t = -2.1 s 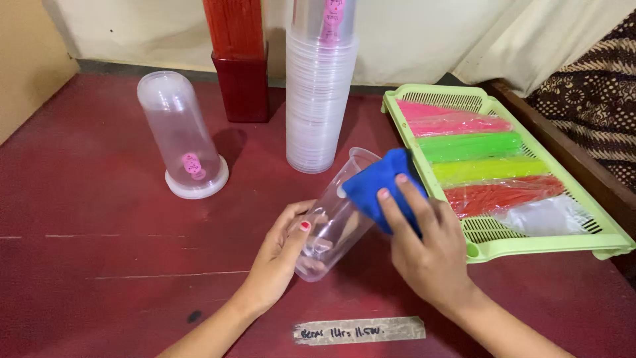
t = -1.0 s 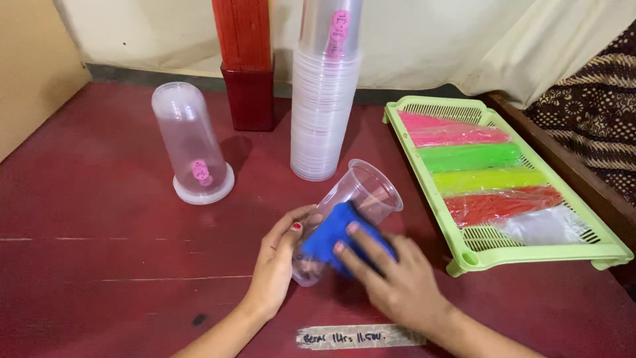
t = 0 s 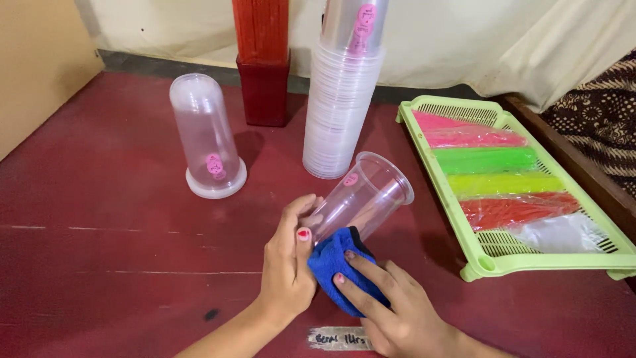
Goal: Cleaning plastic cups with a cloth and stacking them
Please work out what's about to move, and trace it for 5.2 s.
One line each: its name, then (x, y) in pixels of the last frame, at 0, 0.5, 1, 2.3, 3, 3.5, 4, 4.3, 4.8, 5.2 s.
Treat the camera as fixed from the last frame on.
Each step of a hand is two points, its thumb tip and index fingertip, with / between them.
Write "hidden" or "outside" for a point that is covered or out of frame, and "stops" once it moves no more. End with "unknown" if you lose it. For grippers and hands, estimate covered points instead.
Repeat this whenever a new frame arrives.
clear plastic cup with pink sticker: (356, 207) (356, 197) (359, 212) (359, 315) (372, 254) (394, 233) (425, 214) (501, 192) (526, 183) (393, 210)
blue cloth: (346, 271) (371, 234) (425, 192) (462, 250) stops
short stack of clear plastic cups: (207, 137) (207, 137) (207, 137) (207, 137) (207, 137) (237, 151) (336, 213) (364, 227) (372, 234) (380, 246)
left hand: (301, 229)/(314, 199) (317, 231)/(317, 232) (337, 236)/(326, 222) (319, 262)/(340, 251) (171, 149)/(137, 134) (249, 196)/(219, 159) (331, 264)/(318, 205) (354, 282)/(345, 217) (360, 291)/(358, 222) (374, 306)/(363, 207)
right hand: (370, 297)/(340, 278) (387, 266)/(367, 236) (429, 225)/(428, 180) (402, 258)/(353, 258) (413, 264)/(362, 234) (429, 264)/(387, 210) (445, 254)/(426, 188) (506, 254)/(500, 175) (469, 235)/(526, 174) (418, 252)/(451, 177)

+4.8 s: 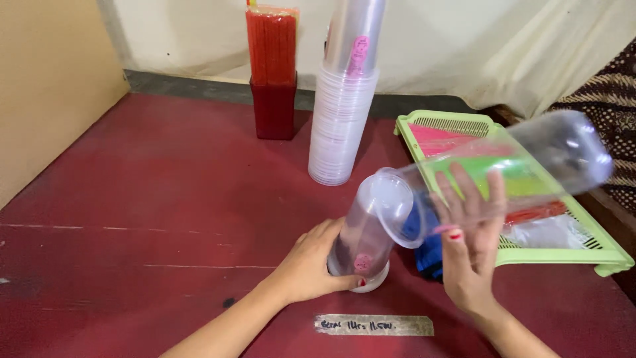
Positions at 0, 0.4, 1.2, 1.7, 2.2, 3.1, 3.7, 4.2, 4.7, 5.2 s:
clear plastic cup with pink sticker: (494, 179) (386, 207) (383, 221) (378, 223) (376, 227) (373, 231) (372, 232) (372, 233) (393, 199) (369, 190)
short stack of clear plastic cups: (369, 231) (375, 239) (376, 237) (376, 231) (374, 232) (372, 234) (371, 234) (371, 235) (393, 201) (371, 193)
left hand: (359, 284)/(356, 222) (372, 295)/(361, 208) (362, 302)/(345, 197) (369, 293)/(339, 194) (372, 299)/(355, 206) (361, 292)/(355, 232) (362, 295)/(355, 234) (352, 303)/(347, 219) (370, 279)/(345, 231) (358, 260)/(352, 224)
right hand: (450, 225)/(495, 171) (407, 242)/(435, 177) (380, 262)/(412, 200) (375, 264)/(409, 201) (372, 267)/(399, 207) (370, 270)/(397, 207) (363, 286)/(377, 232) (364, 288)/(377, 226) (393, 288)/(430, 198) (378, 258)/(387, 243)

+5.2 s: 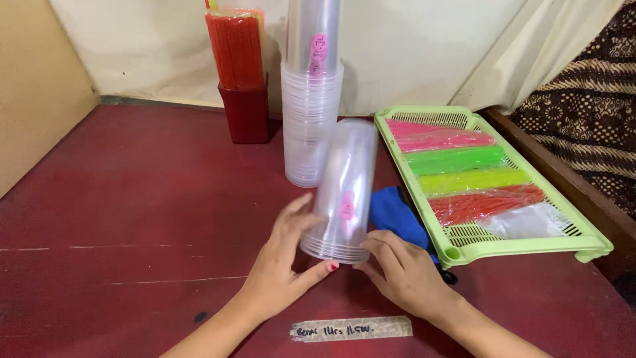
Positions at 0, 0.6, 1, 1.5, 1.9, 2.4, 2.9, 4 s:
clear plastic cup with pink sticker: (343, 192) (338, 196) (338, 194) (357, 211) (338, 214) (324, 221) (344, 240) (339, 252)
short stack of clear plastic cups: (342, 196) (338, 200) (338, 198) (357, 214) (338, 218) (324, 224) (344, 243) (339, 256)
left hand: (334, 264)/(327, 228) (332, 262)/(332, 252) (329, 256)/(329, 246) (322, 257)/(320, 230) (312, 272)/(315, 202) (309, 264)/(299, 200) (325, 251)/(321, 241) (353, 298)/(329, 289)
right hand: (357, 260)/(365, 245) (354, 263)/(360, 246) (352, 261)/(357, 244) (389, 245)/(396, 248) (372, 268)/(369, 260) (354, 266)/(359, 238) (368, 272)/(377, 262) (356, 298)/(377, 296)

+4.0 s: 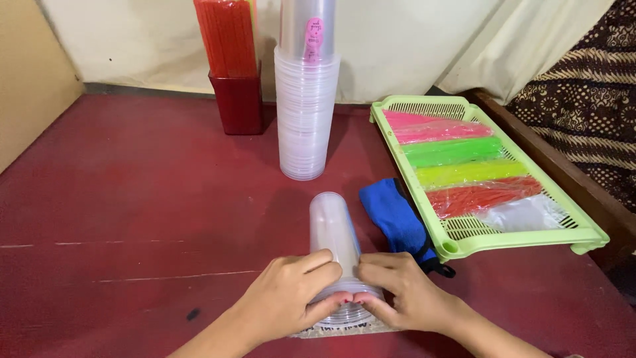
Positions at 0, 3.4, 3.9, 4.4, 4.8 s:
clear plastic cup with pink sticker: (335, 249) (233, 157) (226, 142) stops
short stack of clear plastic cups: (335, 253) (234, 160) (227, 145) stops
left hand: (350, 296)/(325, 287) (264, 212)/(197, 151) (242, 196)/(188, 152) (226, 183)/(186, 149) (271, 202)/(274, 200)

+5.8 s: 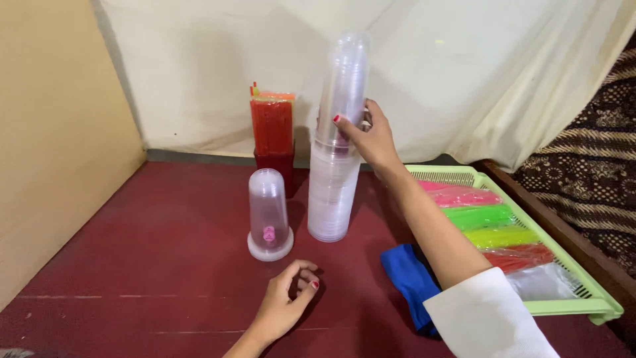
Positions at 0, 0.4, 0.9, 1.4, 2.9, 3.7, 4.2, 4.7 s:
blue cloth: (409, 283) (409, 283) (409, 283) (402, 272) (344, 280) (390, 244) (356, 289) (358, 290)
clear plastic cup with pink sticker: (344, 92) (363, 36) (363, 224) (348, 261) (349, 264) (343, 262) (358, 260) (364, 269)
left hand: (316, 282)/(318, 272) (315, 283)/(318, 269) (293, 300)/(298, 229) (322, 300)/(301, 245) (342, 318)/(311, 271) (338, 310)/(307, 260) (335, 307)/(321, 278) (329, 291)/(336, 282)
right hand: (337, 118)/(348, 103) (351, 52)/(374, 32) (340, 259)/(362, 209) (383, 290)/(395, 253) (362, 302)/(350, 283) (390, 265)/(386, 241) (368, 314)/(359, 297) (367, 311)/(362, 287)

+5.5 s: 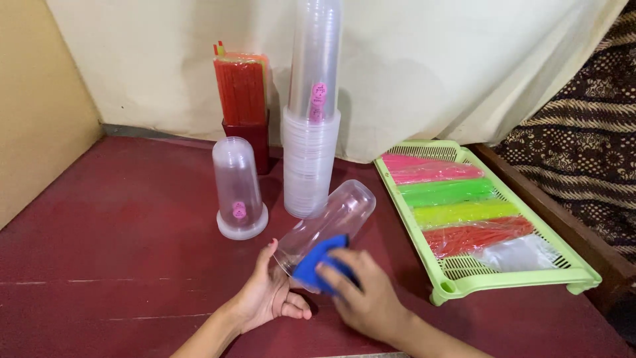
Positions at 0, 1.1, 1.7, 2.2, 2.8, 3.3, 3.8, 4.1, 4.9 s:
blue cloth: (323, 264) (332, 246) (317, 278) (347, 247) (301, 305) (344, 249) (327, 281) (367, 229) (327, 276)
clear plastic cup with pink sticker: (326, 231) (327, 236) (331, 235) (330, 233) (327, 258) (305, 211) (325, 223) (339, 242) (341, 236)
left hand: (272, 241)/(316, 261) (269, 239)/(309, 273) (280, 250)/(315, 253) (288, 256)/(304, 239) (260, 239)/(303, 241) (285, 252)/(292, 247) (284, 249)/(299, 241) (302, 260)/(312, 255) (301, 255)/(307, 249)
right hand: (336, 284)/(322, 268) (349, 265)/(334, 247) (329, 300)/(312, 276) (356, 268)/(347, 246) (312, 320)/(293, 309) (350, 267)/(341, 243) (337, 305)/(324, 292) (375, 250)/(367, 232) (334, 295)/(324, 267)

